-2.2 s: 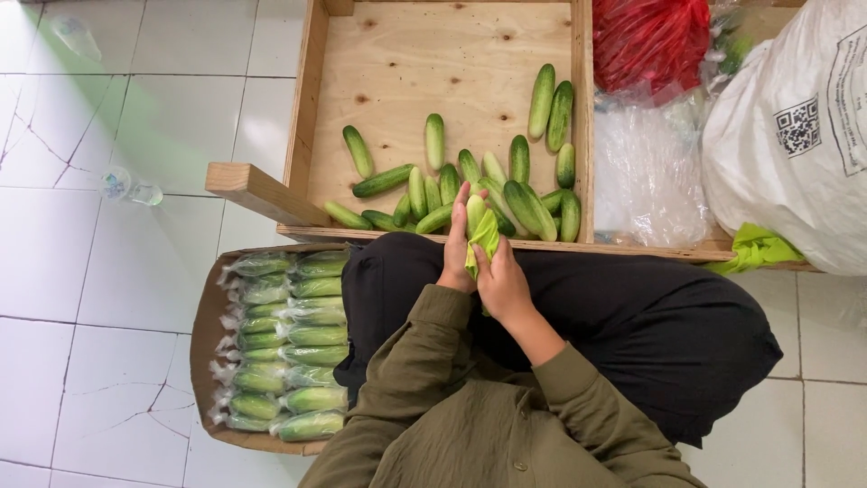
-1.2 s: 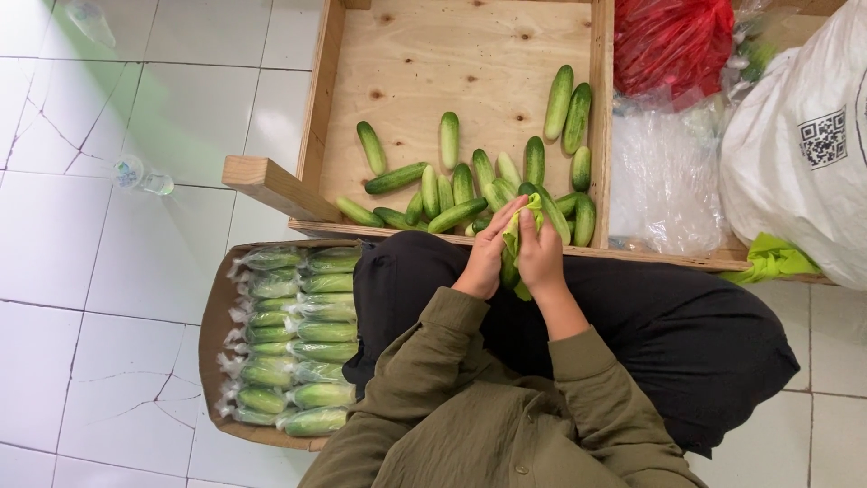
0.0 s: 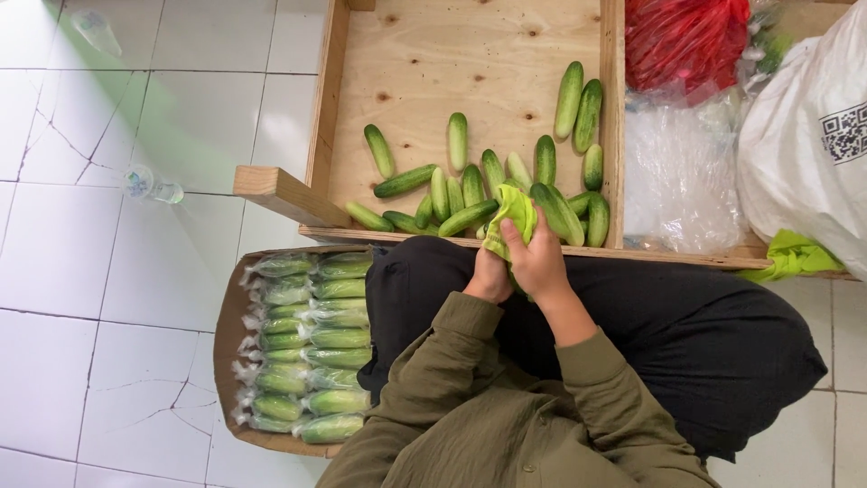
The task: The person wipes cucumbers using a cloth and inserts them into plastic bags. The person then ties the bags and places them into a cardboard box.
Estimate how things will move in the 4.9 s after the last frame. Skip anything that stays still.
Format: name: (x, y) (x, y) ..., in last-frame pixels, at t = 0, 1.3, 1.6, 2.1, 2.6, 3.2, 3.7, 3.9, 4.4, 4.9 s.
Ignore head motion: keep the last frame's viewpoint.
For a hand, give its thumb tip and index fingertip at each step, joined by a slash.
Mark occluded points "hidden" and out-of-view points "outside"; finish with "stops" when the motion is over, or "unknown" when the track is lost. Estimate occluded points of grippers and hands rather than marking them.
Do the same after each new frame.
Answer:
lime green cloth: (511, 220) (518, 241) (545, 231) (558, 232) (563, 254) stops
green cucumber: (499, 241) (524, 234) (510, 245) (574, 263) (686, 262) (698, 256) (685, 253) (683, 253) (693, 246) (659, 257)
clear plastic bag: hidden hidden hidden hidden hidden (677, 181) (690, 160) (657, 181) (615, 255) (576, 265)
left hand: (500, 222)/(512, 200) (516, 220)/(520, 229) (493, 212)/(512, 199) (569, 231)/(581, 228) (667, 226)/(669, 209) (673, 217)/(666, 191) (692, 179)/(675, 149) (675, 179)/(663, 167) (612, 282)/(601, 265) (579, 264)/(588, 263)
right hand: (501, 217)/(510, 219) (531, 242)/(527, 250) (553, 227)/(562, 231) (577, 263)/(568, 251) (683, 267)/(684, 250) (692, 261)/(694, 250) (682, 255)/(681, 243) (672, 257)/(682, 246) (643, 248)/(676, 238) (607, 262)/(632, 249)

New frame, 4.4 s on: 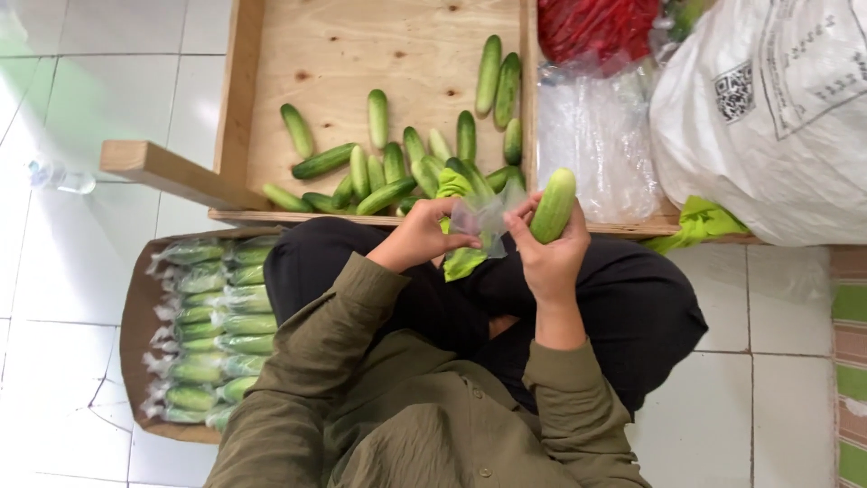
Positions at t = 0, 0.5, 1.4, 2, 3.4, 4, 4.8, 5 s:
green cucumber: (553, 206) (506, 215) (462, 259) (405, 228) (376, 229) (369, 222) (399, 244) (394, 236)
clear plastic bag: (485, 220) (432, 229) (447, 241) (424, 237) (379, 170) (364, 171) (437, 186) (411, 178)
left hand: (483, 249)/(472, 232) (424, 226)/(435, 225) (430, 253)/(426, 233) (426, 247)/(426, 217) (405, 227)/(401, 213) (367, 197)/(369, 176) (427, 243)/(427, 208) (416, 224)/(412, 191)
right hand: (506, 211)/(537, 198) (460, 224)/(483, 209) (467, 277)/(458, 237) (382, 248)/(414, 204) (430, 254)/(431, 247) (441, 248)/(431, 242) (481, 186)/(481, 186) (436, 243)/(443, 226)

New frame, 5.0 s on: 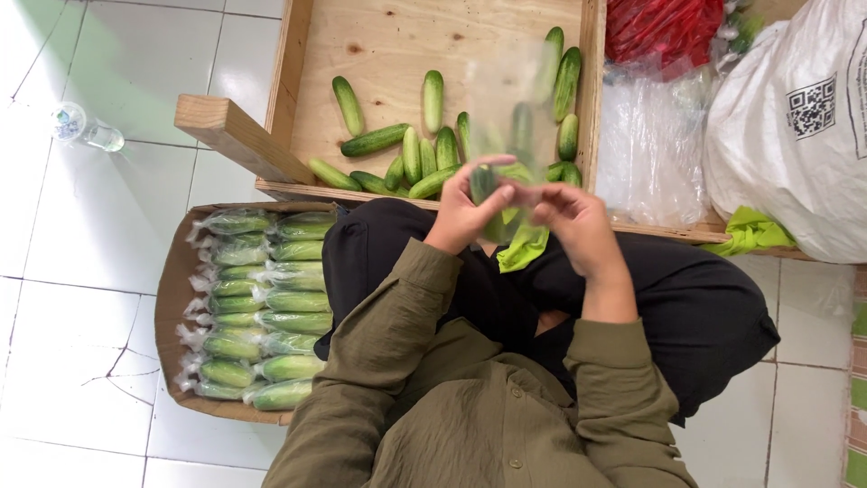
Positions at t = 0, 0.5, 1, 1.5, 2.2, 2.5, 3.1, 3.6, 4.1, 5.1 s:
green cucumber: (488, 198) (469, 191) (457, 185) (473, 182) (482, 212) (503, 242) (498, 232) (505, 223) (612, 250) (537, 256)
clear plastic bag: (507, 142) (455, 129) (437, 133) (454, 139) (484, 175) (539, 197) (538, 203) (550, 196) (615, 250) (501, 209)
left hand: (513, 188)/(512, 155) (475, 161)/(479, 150) (458, 153)/(456, 146) (462, 154)/(472, 148) (506, 185)/(506, 182) (544, 231)/(542, 236) (538, 210)/(526, 219) (535, 206)/(533, 184) (585, 222)/(579, 213) (504, 208)/(502, 201)
right hand: (529, 209)/(532, 193) (491, 218)/(500, 203) (479, 220)/(482, 207) (487, 217)/(494, 202) (514, 211)/(521, 182) (515, 193)/(522, 172) (582, 184)/(575, 178) (612, 181)/(612, 180) (525, 201)/(526, 198) (507, 215)/(508, 218)

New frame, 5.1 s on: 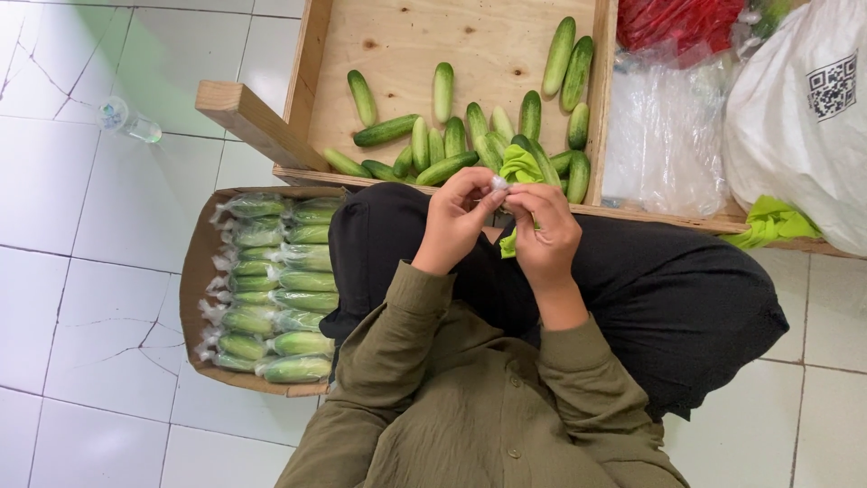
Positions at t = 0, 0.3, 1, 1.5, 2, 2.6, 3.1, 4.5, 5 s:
green cucumber: (533, 235) (514, 237) (498, 250) (464, 273) (465, 285) (403, 275) (295, 282) (301, 255) (293, 230)
clear plastic bag: (500, 190) (513, 229) (495, 239) (469, 266) (469, 281) (399, 266) (291, 276) (295, 251) (288, 227)
left hand: (504, 189)/(501, 183) (518, 218)/(510, 205) (489, 205)/(492, 201) (490, 214)/(480, 203) (495, 237)/(503, 204) (370, 229)/(391, 194) (248, 267)/(240, 253) (272, 245)/(264, 241) (260, 222)/(256, 226)
right hand: (505, 195)/(506, 198) (519, 201)/(521, 200) (495, 211)/(497, 217) (490, 225)/(494, 212) (515, 214)/(523, 216) (496, 257)/(494, 262) (535, 260)/(531, 266) (570, 259)/(553, 275) (576, 253)/(568, 264)

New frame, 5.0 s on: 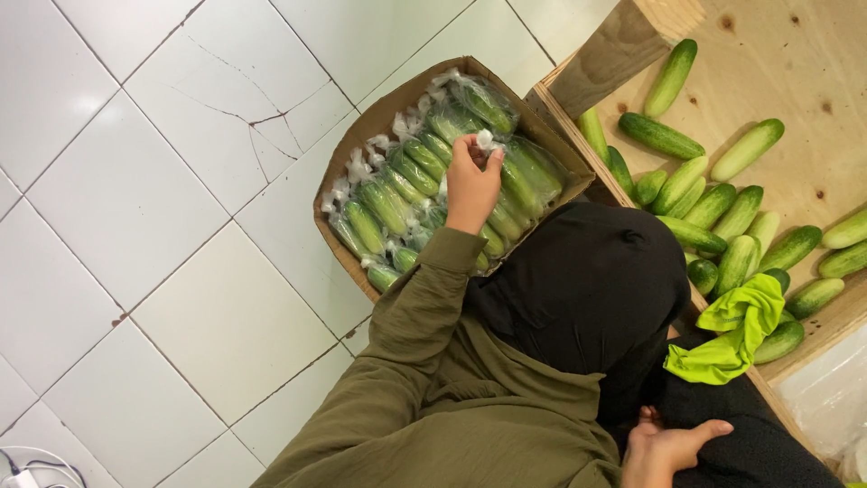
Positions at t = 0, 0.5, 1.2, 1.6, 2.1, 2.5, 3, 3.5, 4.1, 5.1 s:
lime green cloth: (734, 329) (734, 329) (734, 329) (734, 329) (733, 340) (655, 382) (623, 396) (616, 399) (688, 363) (731, 362)
green cucumber: (519, 183) (516, 201) (532, 207) hidden hidden hidden hidden hidden hidden hidden
clear plastic bag: (516, 176) (513, 198) (530, 203) hidden hidden hidden hidden hidden hidden hidden
short green cucumber: (814, 297) (814, 297) (814, 297) (814, 297) (814, 297) (814, 297) (814, 297) (817, 298) (832, 339) (745, 380)
left hand: (498, 149)/(484, 143) (494, 178)/(494, 159) (524, 184)/(509, 152) (640, 239)/(642, 205) (771, 343)/(786, 318) (779, 346)/(787, 348) (785, 317)/(812, 296) (805, 312)/(796, 293) (819, 354)/(848, 320) (770, 375)/(789, 348)
right hand: (730, 426)/(693, 408) (738, 430)/(706, 412) (720, 417)/(684, 438) (648, 395)/(649, 438) (740, 373)/(768, 353) (682, 377)/(662, 363) (652, 365)/(641, 369) (641, 364)/(642, 371) (700, 379)/(694, 370) (758, 335)/(770, 351)

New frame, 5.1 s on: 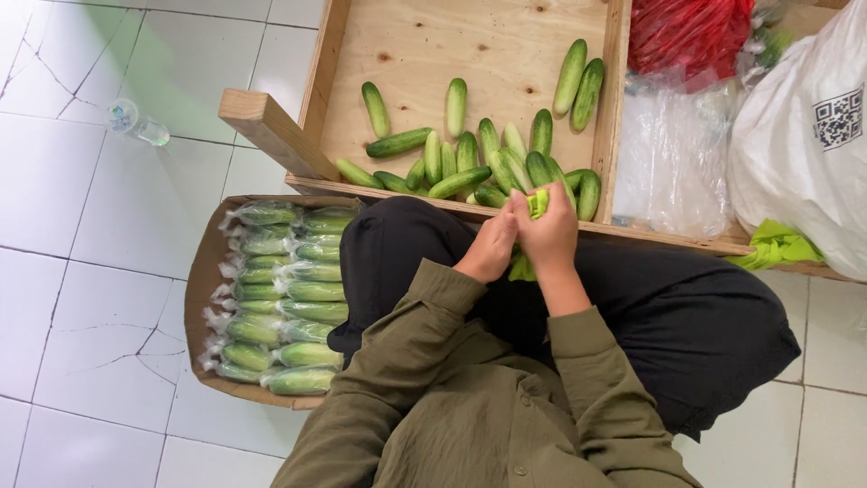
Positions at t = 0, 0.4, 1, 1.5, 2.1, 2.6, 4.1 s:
lime green cloth: (532, 224) (553, 220) (524, 212) (519, 221) (508, 227) (499, 224) (495, 231)
short green cucumber: (518, 228) (520, 213) (508, 222) (508, 229) (498, 220) (496, 204) (491, 204)
left hand: (513, 212)/(527, 186) (511, 198)/(530, 191) (502, 199)/(518, 201) (504, 198)/(516, 203) (495, 187)/(510, 185) (483, 182)/(498, 175) (478, 177)/(490, 180)
right hand: (508, 194)/(532, 197) (582, 169)/(567, 170) (505, 192)/(524, 176) (524, 192)/(532, 164) (521, 182)/(543, 171) (509, 211)/(510, 200) (503, 211)/(505, 204)

